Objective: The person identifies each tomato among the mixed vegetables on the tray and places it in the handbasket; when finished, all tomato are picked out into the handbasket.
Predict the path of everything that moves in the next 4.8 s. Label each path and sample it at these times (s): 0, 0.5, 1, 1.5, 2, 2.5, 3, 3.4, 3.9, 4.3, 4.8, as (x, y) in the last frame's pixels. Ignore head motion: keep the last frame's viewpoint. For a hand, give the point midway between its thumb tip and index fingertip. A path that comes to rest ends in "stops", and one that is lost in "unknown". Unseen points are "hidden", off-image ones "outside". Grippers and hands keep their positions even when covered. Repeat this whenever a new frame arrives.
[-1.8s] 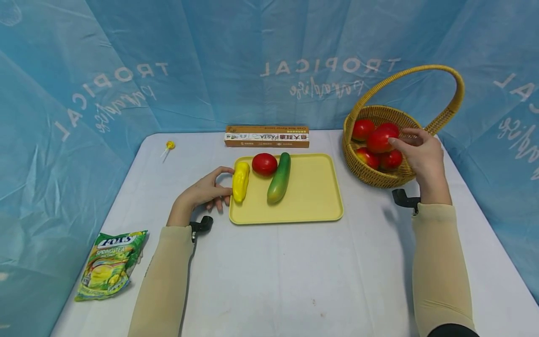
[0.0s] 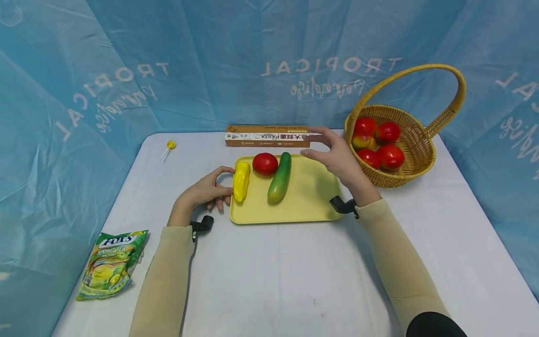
red tomato: (265, 164) (265, 164) (265, 164) (265, 164) (264, 164) (264, 163) (262, 163) (262, 162) (265, 153) (284, 152) (324, 155)
green cucumber: (280, 179) (280, 179) (280, 179) (280, 179) (279, 179) (278, 179) (277, 179) (275, 180) (269, 177) stops
right hand: (298, 140) (269, 149) (263, 153) (260, 156) (260, 159) (260, 161) (260, 162) (260, 160) (265, 152) (283, 149) (325, 153)

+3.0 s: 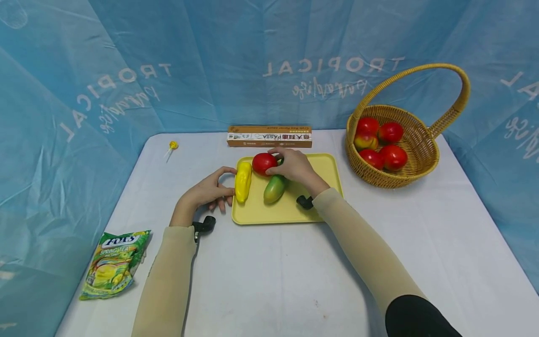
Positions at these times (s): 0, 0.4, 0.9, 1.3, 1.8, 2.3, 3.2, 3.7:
red tomato: (264, 164) (264, 162) (267, 153) (285, 152) (326, 155) (376, 143) (399, 166) (399, 166)
right hand: (262, 162) (262, 160) (267, 152) (285, 150) (328, 153) (378, 142) (405, 142) (406, 141)

